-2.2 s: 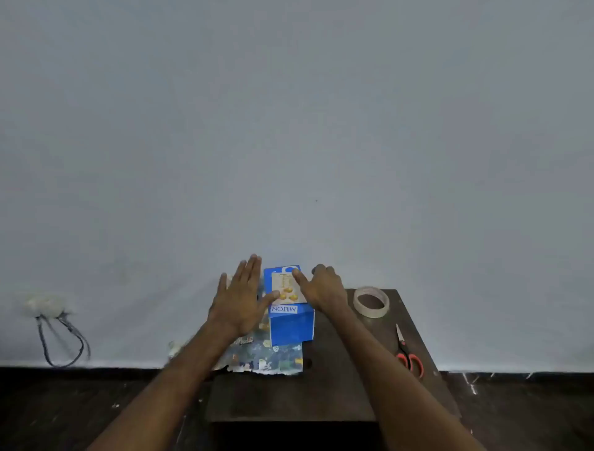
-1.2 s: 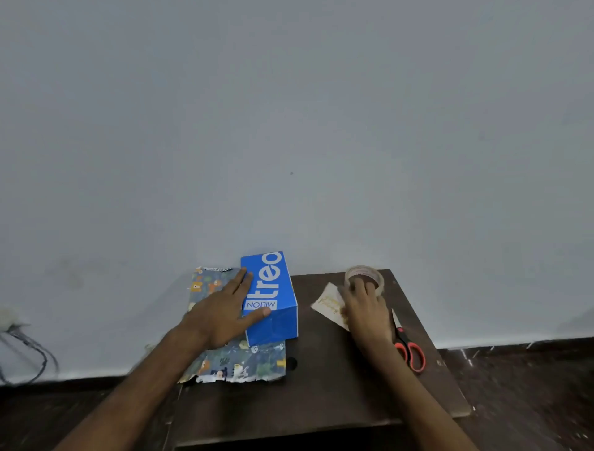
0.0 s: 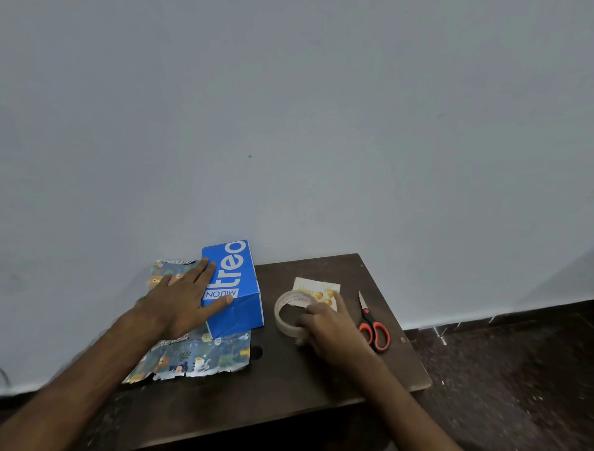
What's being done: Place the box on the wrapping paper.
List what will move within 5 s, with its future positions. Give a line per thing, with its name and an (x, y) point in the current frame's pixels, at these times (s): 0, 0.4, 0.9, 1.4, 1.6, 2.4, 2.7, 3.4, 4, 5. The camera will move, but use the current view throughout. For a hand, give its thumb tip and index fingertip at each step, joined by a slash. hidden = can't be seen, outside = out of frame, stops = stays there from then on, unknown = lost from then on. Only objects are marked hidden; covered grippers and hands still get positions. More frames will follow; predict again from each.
blue and white Treo box: (233, 289) (233, 289) (233, 289) (235, 287) (258, 277) (267, 277) (281, 273) (257, 277) (276, 297) (159, 343)
animal-print wrapping paper: (190, 325) (190, 325) (190, 325) (190, 325) (190, 325) (190, 325) (190, 325) (190, 325) (190, 325) (169, 321)
small white and gold gift card: (317, 293) (325, 269) (331, 269) stops
roll of clear tape: (297, 313) (305, 310) (313, 294) (327, 290) stops
left hand: (227, 297)/(212, 260) (228, 297)/(213, 260) (232, 296)/(213, 260) (226, 282)/(220, 276) (244, 279)/(250, 268) (254, 269)/(264, 276) (247, 276)/(263, 277) (264, 266)/(260, 263) (259, 278)/(276, 284) (189, 313)/(151, 327)
right hand: (302, 330)/(299, 322) (333, 275)/(331, 270) (316, 308)/(307, 307) (239, 281)/(249, 258) (258, 287)/(275, 257) (278, 286)/(284, 256) (301, 276)/(319, 250) (275, 289)/(298, 245) (295, 275)/(300, 266) (161, 280)/(175, 276)

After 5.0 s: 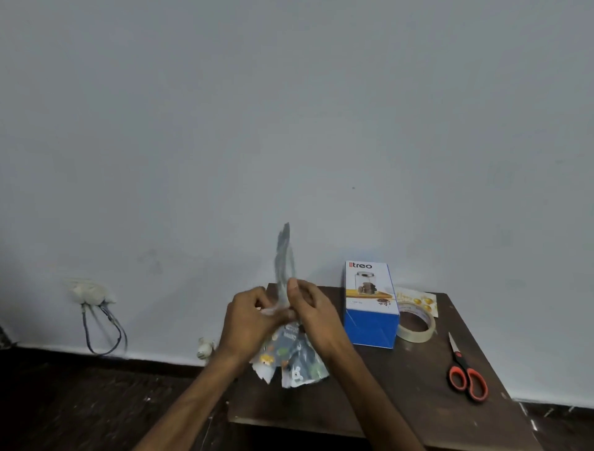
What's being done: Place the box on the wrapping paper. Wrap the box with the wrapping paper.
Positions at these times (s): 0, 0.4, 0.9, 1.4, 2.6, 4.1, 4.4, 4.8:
blue and white Treo box: (371, 304) (371, 304) (371, 304) (371, 304) (363, 299) (304, 321) (300, 322) (332, 282)
animal-print wrapping paper: (288, 316) (294, 329) (325, 295) (307, 344) (310, 365) (322, 379) (322, 376) (298, 334)
left hand: (299, 314)/(272, 318) (222, 297)/(209, 302) (187, 267)/(204, 276) (232, 307)/(229, 306) (313, 382)/(312, 339) (294, 303)/(295, 293) (270, 325)/(262, 331) (245, 352)/(244, 346)
right hand: (288, 281)/(288, 281) (362, 289)/(356, 293) (427, 327)/(424, 325) (362, 406)/(369, 384) (358, 278)/(382, 269) (314, 294)/(331, 305) (278, 321)/(314, 291) (329, 274)/(361, 250)

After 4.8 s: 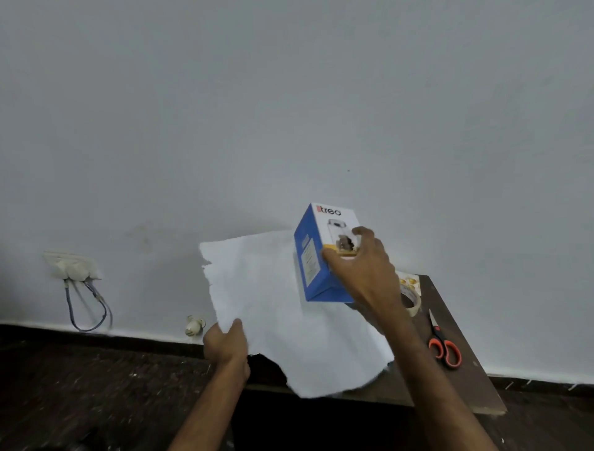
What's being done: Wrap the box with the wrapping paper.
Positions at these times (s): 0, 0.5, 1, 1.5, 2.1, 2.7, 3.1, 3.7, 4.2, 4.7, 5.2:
blue and white Treo box: (330, 253) (311, 296) (310, 311) (297, 310) (297, 310) (294, 301) (292, 304) (295, 301) (299, 301) (309, 303) (317, 302)
animal-print wrapping paper: (290, 309) (289, 332) (293, 331) (290, 338) (297, 322) (286, 322) (285, 323) (298, 315) (311, 316) (322, 318) (330, 314)
left hand: (239, 324)/(237, 319) (287, 349)/(289, 377) (237, 297)/(210, 304) (225, 314)/(214, 323) (227, 303)/(223, 308) (224, 304)/(223, 309) (226, 304)/(224, 309) (237, 282)/(237, 291) (262, 269)/(262, 274) (286, 277)/(287, 263) (303, 282)/(298, 260)
right hand: (325, 248)/(355, 228) (298, 286)/(330, 267) (303, 311)/(317, 278) (317, 299)/(336, 279) (383, 279)/(396, 270) (277, 325)/(286, 280) (269, 325)/(280, 280) (278, 304)/(288, 278) (286, 304)/(290, 277) (300, 298)/(307, 273) (318, 290)/(316, 277)

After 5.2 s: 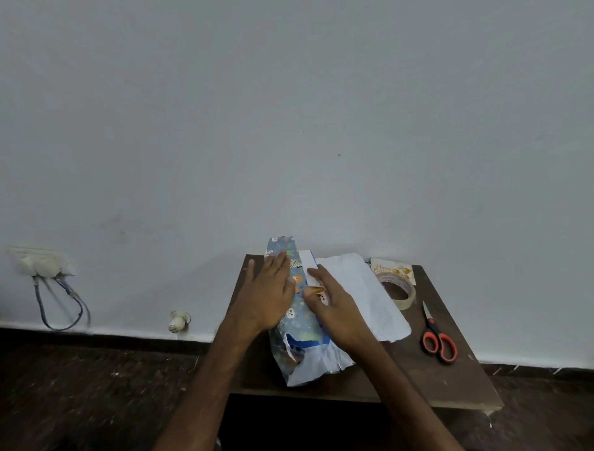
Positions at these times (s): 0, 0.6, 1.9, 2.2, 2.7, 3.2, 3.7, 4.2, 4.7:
blue and white Treo box: (306, 298) (310, 296) (311, 293) (305, 296) (303, 292) (301, 287) (337, 249) (333, 251) (327, 254)
animal-print wrapping paper: (320, 309) (325, 306) (318, 306) (306, 307) (304, 306) (301, 298) (334, 250) (328, 255) (323, 257)
left hand: (291, 276)/(286, 252) (296, 272)/(287, 250) (305, 275)/(295, 250) (305, 274)/(296, 250) (302, 274)/(280, 239) (299, 276)/(290, 258) (306, 274)/(310, 225) (326, 244)/(307, 220) (316, 239)/(298, 218)
right hand: (307, 284)/(304, 270) (334, 328)/(330, 333) (368, 273)/(371, 277) (315, 284)/(318, 287) (305, 264)/(297, 297) (307, 283)/(307, 266) (302, 287)/(359, 253) (300, 287)/(355, 244) (297, 289)/(349, 247)

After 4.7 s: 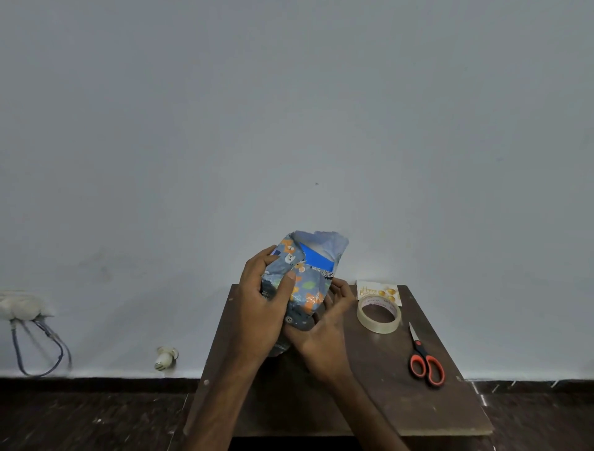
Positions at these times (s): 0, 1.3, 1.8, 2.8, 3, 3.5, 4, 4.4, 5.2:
blue and white Treo box: (302, 286) (305, 281) (289, 281) (297, 333) (291, 334) (291, 330) (288, 327) (291, 330) (291, 323)
animal-print wrapping paper: (302, 287) (305, 280) (285, 277) (294, 333) (290, 334) (288, 329) (280, 327) (281, 330) (286, 360)
left hand: (292, 270)/(275, 249) (294, 279)/(300, 272) (298, 296)/(306, 264) (280, 346)/(265, 265) (254, 326)/(241, 300) (231, 316)/(211, 296) (210, 283)/(226, 283) (258, 331)/(230, 282) (241, 395)/(246, 363)
right hand: (278, 321)/(327, 275) (314, 280)/(312, 270) (312, 302)/(321, 271) (355, 283)/(350, 279) (337, 296)/(346, 292) (337, 312)/(343, 297) (340, 314)/(336, 316) (306, 298)/(294, 291) (285, 310)/(287, 291)

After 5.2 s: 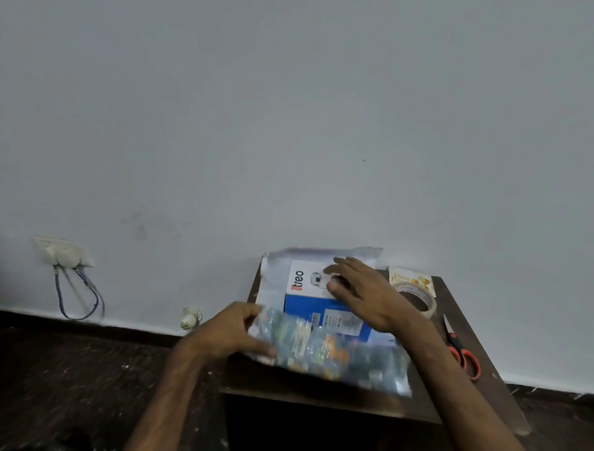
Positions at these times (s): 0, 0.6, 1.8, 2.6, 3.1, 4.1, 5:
animal-print wrapping paper: (327, 333) (323, 342) (314, 353) (323, 303) (325, 300) (321, 296) (321, 302)
left hand: (275, 361)/(280, 332) (276, 344)/(267, 299) (280, 305)/(301, 277) (301, 295)/(299, 287) (305, 286)/(325, 271) (326, 293)/(320, 292) (336, 297)/(322, 290)
right hand: (326, 285)/(325, 267) (325, 318)/(320, 271) (314, 421)/(313, 369) (331, 283)/(339, 282) (333, 285)/(335, 265) (318, 264)/(324, 255) (339, 289)/(333, 284)

